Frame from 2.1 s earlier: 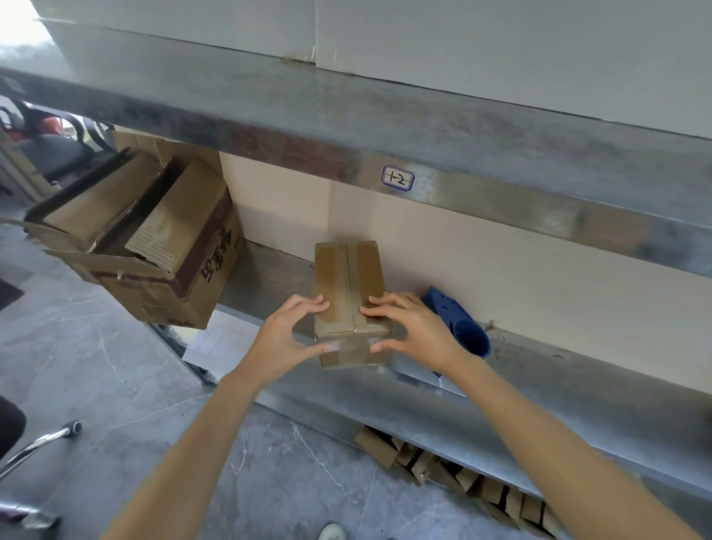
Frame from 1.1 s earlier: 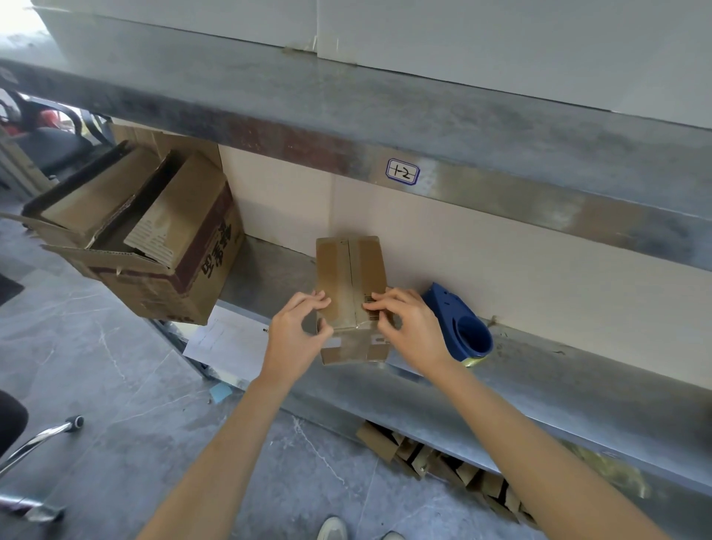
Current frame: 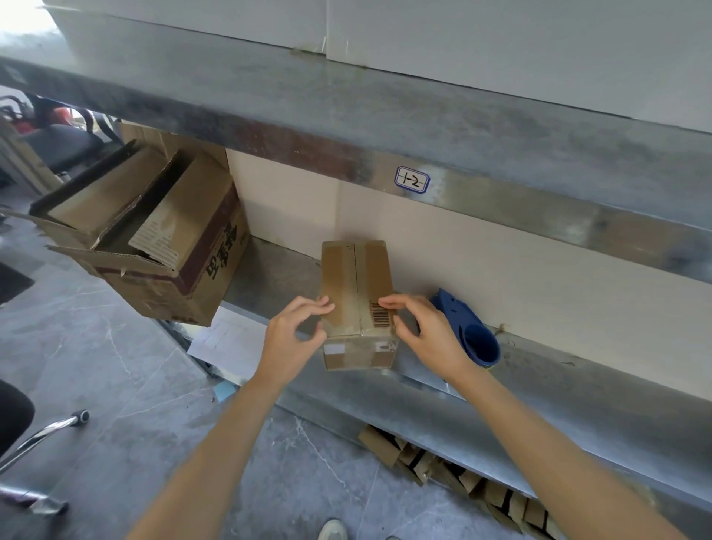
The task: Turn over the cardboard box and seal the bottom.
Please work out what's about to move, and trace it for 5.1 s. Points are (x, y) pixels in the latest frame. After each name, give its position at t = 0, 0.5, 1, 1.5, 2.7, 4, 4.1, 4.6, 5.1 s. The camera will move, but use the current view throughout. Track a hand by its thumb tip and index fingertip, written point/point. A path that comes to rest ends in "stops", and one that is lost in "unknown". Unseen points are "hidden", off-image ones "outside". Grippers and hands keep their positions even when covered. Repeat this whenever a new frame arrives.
left hand: (321, 324)/(332, 306) (343, 330)/(334, 309) (361, 324)/(339, 312) (345, 335)/(335, 309) (315, 336)/(314, 307) (320, 311)/(315, 282) (330, 307)/(318, 274) (333, 301)/(327, 269) (342, 287)/(336, 256)
right hand: (397, 320)/(383, 301) (377, 340)/(378, 299) (367, 319)/(373, 304) (377, 330)/(376, 307) (379, 346)/(364, 323) (395, 328)/(399, 293) (395, 326)/(401, 292) (388, 323)/(398, 291) (383, 299)/(406, 278)

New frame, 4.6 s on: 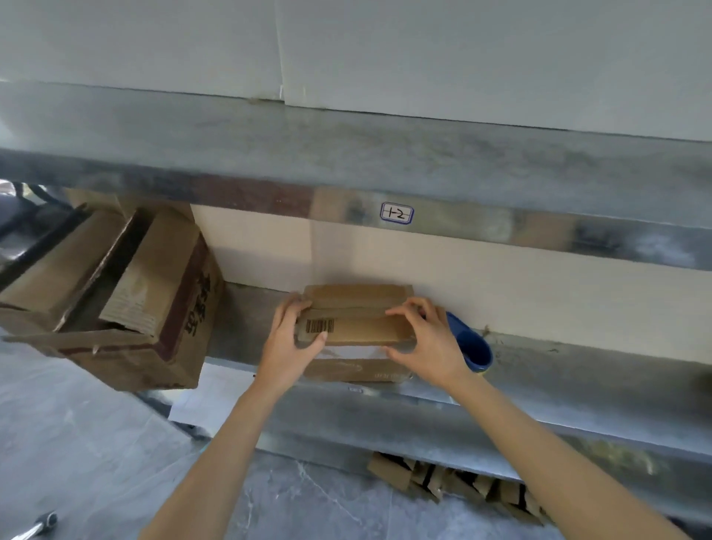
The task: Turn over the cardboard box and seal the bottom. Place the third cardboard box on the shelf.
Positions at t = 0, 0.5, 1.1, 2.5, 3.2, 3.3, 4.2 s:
small taped cardboard box with barcode: (356, 331) (353, 325) (351, 321) (351, 319) (350, 326) (349, 327) (474, 296)
left hand: (326, 333)/(314, 302) (332, 318)/(320, 288) (345, 313)/(323, 279) (346, 317)/(341, 290) (325, 341)/(310, 288) (325, 338)/(308, 286) (445, 289)/(433, 234)
right hand: (384, 346)/(388, 312) (376, 323)/(393, 298) (372, 314)/(384, 292) (365, 312)/(372, 293) (371, 353)/(405, 305) (371, 351)/(404, 303) (493, 316)/(559, 265)

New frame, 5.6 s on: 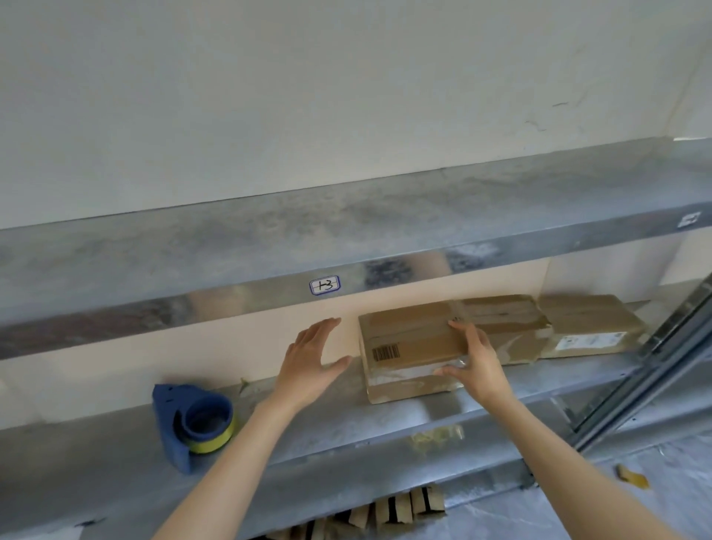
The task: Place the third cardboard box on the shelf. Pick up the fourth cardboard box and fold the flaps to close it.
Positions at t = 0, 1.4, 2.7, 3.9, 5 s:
left hand: (347, 353)/(336, 315) (262, 348)/(247, 318) outside outside outside
right hand: (431, 372)/(450, 325) (346, 336)/(356, 305) outside outside outside

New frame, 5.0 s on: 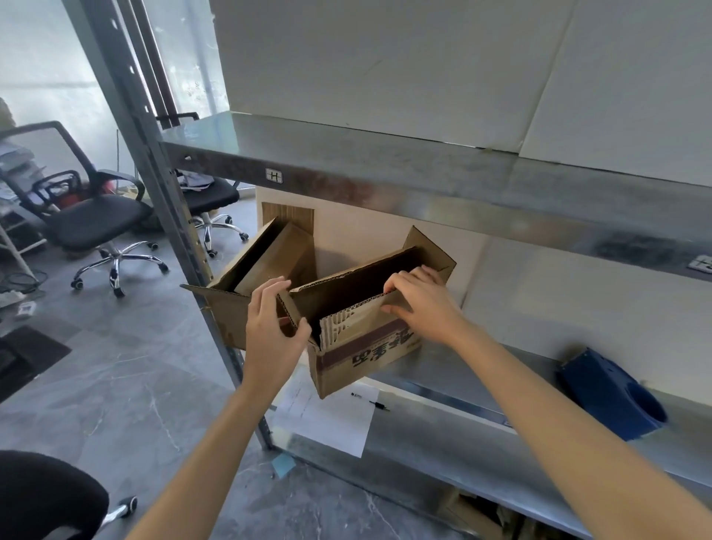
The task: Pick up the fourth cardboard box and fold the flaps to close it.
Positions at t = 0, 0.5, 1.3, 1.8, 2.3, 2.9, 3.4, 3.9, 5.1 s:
cardboard box with maroon stripe and black characters: (363, 321) (421, 323) (410, 323) (465, 328) (497, 331) (505, 336) (509, 333) (503, 336) (490, 339)
left hand: (305, 317)/(290, 284) (377, 289)/(373, 258) (341, 301)/(330, 269) (393, 293)/(391, 259) (427, 272)/(423, 255) (424, 303)/(430, 274) (426, 328)/(436, 288) (455, 325)/(447, 302) (440, 321)/(446, 303)
right hand: (383, 303)/(386, 291) (443, 315)/(454, 305) (460, 313)/(465, 300) (511, 334)/(519, 323) (572, 311)/(571, 311) (573, 310)/(569, 308) (578, 294)/(572, 275) (560, 314)/(548, 303) (536, 334)/(535, 319)

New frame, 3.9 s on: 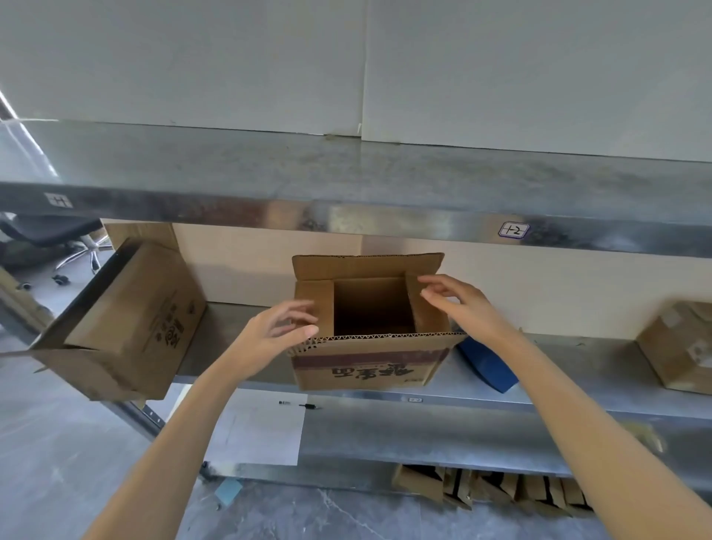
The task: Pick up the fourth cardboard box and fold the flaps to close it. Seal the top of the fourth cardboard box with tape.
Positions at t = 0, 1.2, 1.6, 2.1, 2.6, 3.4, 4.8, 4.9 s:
cardboard box with maroon stripe and black characters: (372, 328) (368, 330) (384, 330) (383, 329) (385, 329) (407, 328) (413, 344) (413, 346)
blue tape dispenser: (488, 363) (488, 363) (488, 363) (488, 363) (488, 363) (500, 348) (453, 299) (428, 304)
left hand: (319, 329)/(317, 304) (321, 321)/(324, 302) (356, 317)/(350, 294) (369, 318)/(363, 293) (368, 322)/(362, 294) (381, 323)/(376, 294) (379, 326)/(369, 297) (372, 328)/(371, 298)
right hand: (424, 292)/(416, 283) (411, 315)/(411, 299) (417, 313)/(402, 286) (397, 313)/(393, 291) (436, 284)/(430, 274) (484, 358)/(491, 323) (451, 310)/(446, 262) (424, 312)/(416, 266)

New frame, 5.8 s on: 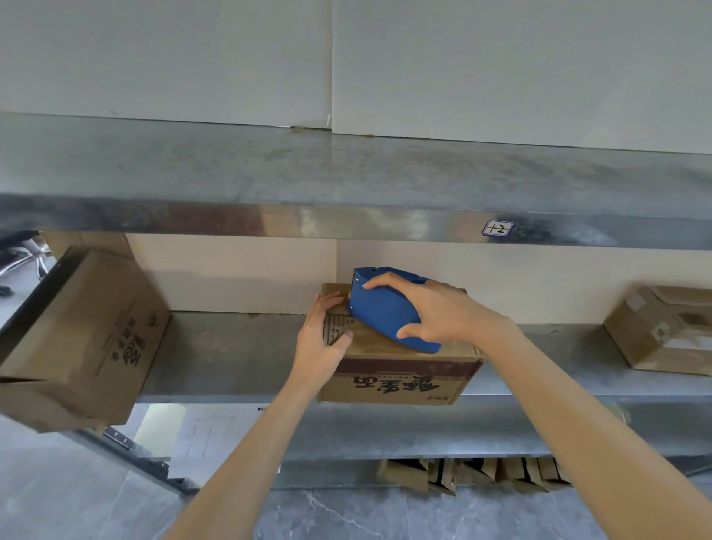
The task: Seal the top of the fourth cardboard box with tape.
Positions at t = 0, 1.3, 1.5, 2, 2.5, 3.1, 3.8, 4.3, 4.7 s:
blue tape dispenser: (395, 308) (405, 331) (406, 334) (410, 328) (469, 331) (520, 316) (506, 313) (489, 306) (487, 304)
left hand: (349, 332)/(345, 299) (339, 308)/(364, 288) (338, 312)/(361, 296) (334, 298)/(352, 292) (315, 297)/(318, 294) (324, 319)/(304, 291) (324, 323)/(308, 304) (319, 324)/(295, 307) (321, 324)/(296, 306)
right hand: (396, 328)/(369, 281) (397, 343)/(376, 297) (399, 345)/(377, 299) (399, 339)/(377, 290) (455, 340)/(429, 299) (498, 324)/(479, 280) (486, 318)/(469, 282) (464, 305)/(449, 277) (461, 303)/(445, 281)

